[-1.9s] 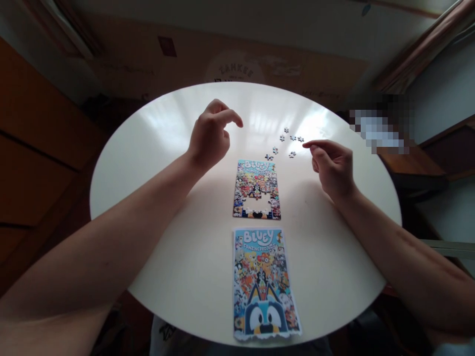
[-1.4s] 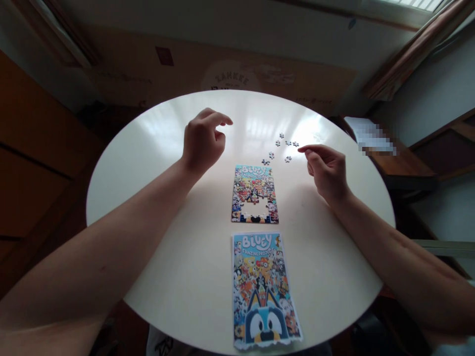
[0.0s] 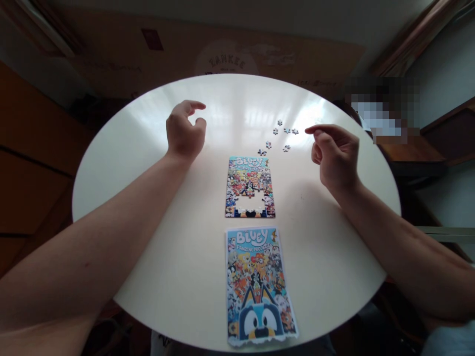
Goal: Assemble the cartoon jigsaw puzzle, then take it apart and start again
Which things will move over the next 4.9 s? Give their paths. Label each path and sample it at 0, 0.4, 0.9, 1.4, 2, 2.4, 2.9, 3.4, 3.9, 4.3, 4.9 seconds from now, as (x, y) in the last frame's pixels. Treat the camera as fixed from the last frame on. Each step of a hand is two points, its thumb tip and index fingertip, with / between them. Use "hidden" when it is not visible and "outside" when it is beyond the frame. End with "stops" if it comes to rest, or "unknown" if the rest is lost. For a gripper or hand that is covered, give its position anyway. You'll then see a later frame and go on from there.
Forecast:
left hand: (202, 121)/(207, 111) (197, 125)/(194, 111) (213, 130)/(207, 127) (211, 130)/(206, 124) (204, 116)/(204, 101) (195, 122)/(203, 102) (184, 120)/(190, 99) (185, 119)/(188, 97) (183, 118)/(187, 98) (182, 119)/(182, 102) (187, 117)/(192, 101)

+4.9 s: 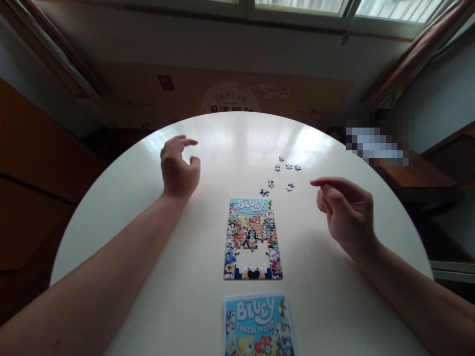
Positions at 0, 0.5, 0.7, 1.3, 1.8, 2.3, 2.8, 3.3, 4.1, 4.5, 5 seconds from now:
right hand: (323, 188)/(313, 183) (321, 195)/(311, 192) (322, 193)/(311, 191) (322, 187)/(313, 184) (327, 181)/(318, 179) (314, 178)/(308, 170) (309, 181)/(306, 169) (327, 152)/(326, 145) (322, 158)/(322, 148) (328, 155)/(324, 146) (335, 154)/(329, 145)

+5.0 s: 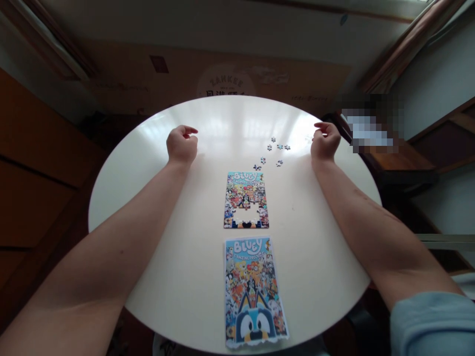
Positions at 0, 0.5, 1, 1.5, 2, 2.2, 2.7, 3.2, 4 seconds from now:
left hand: (192, 142)/(197, 134) (192, 142)/(196, 136) (192, 142)/(197, 137) (189, 141)/(195, 138) (192, 142)/(197, 138) (193, 142)/(198, 138) (195, 145)/(199, 140) (196, 146)/(200, 143) (202, 146)/(205, 147)
right hand: (319, 136)/(314, 128) (318, 139)/(313, 129) (314, 139)/(311, 130) (294, 145)/(289, 134) (287, 147)/(285, 143) (287, 145)/(286, 142) (286, 143)/(284, 139) (287, 144)/(283, 140) (289, 143)/(286, 142)

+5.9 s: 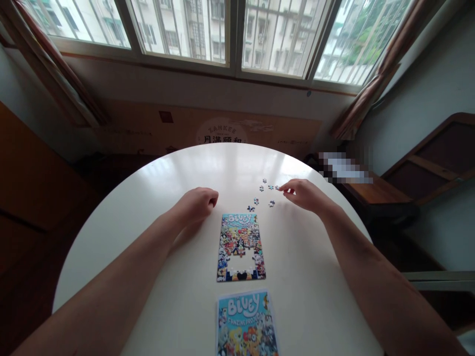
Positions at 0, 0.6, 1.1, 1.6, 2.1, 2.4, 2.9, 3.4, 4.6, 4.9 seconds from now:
right hand: (286, 194)/(278, 193) (284, 201)/(279, 199) (285, 201)/(280, 199) (285, 200)/(280, 199) (284, 203)/(278, 200) (283, 203)/(278, 201) (283, 203)/(277, 201) (283, 204)/(277, 201) (284, 204)/(276, 201) (287, 197)/(280, 194)

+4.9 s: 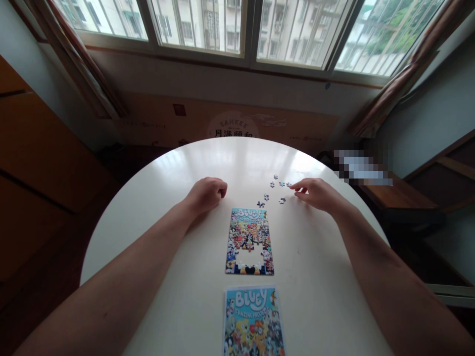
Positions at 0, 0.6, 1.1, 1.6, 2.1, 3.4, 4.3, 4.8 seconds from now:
left hand: (216, 194)/(220, 200) (215, 194)/(219, 200) (215, 195)/(219, 200) (215, 194)/(219, 200) (215, 195)/(219, 200) (217, 195)/(222, 200) (222, 193)/(228, 196) (224, 193)/(227, 197)
right hand: (297, 194)/(290, 191) (303, 184)/(296, 177) (293, 185)/(289, 182) (294, 187)/(289, 181) (283, 188)/(277, 187) (289, 189)/(282, 184) (299, 186)/(293, 183) (302, 181)/(295, 176)

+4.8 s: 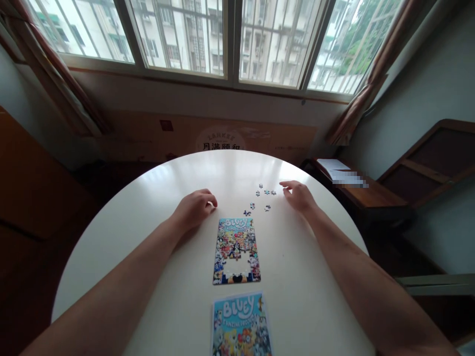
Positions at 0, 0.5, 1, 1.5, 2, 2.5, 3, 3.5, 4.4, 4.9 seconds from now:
small blue jigsaw piece: (267, 192) (266, 193) (267, 195) (267, 195) (267, 189) (248, 239) (240, 266) (239, 271) (235, 274) (234, 274)
left hand: (211, 205)/(215, 210) (210, 204)/(214, 209) (212, 205)/(217, 209) (212, 205)/(217, 209) (208, 202)/(218, 205) (211, 205)/(219, 208) (226, 261)/(224, 260) (231, 274)/(218, 268) stops
right hand: (286, 189)/(279, 184) (270, 194)/(268, 191) (271, 194)/(269, 194) (272, 194)/(271, 194) (272, 190)/(272, 188) (259, 236)/(252, 232) (247, 267)/(244, 264) (247, 272)/(246, 271) (247, 281)/(242, 283) (246, 281)/(242, 283)

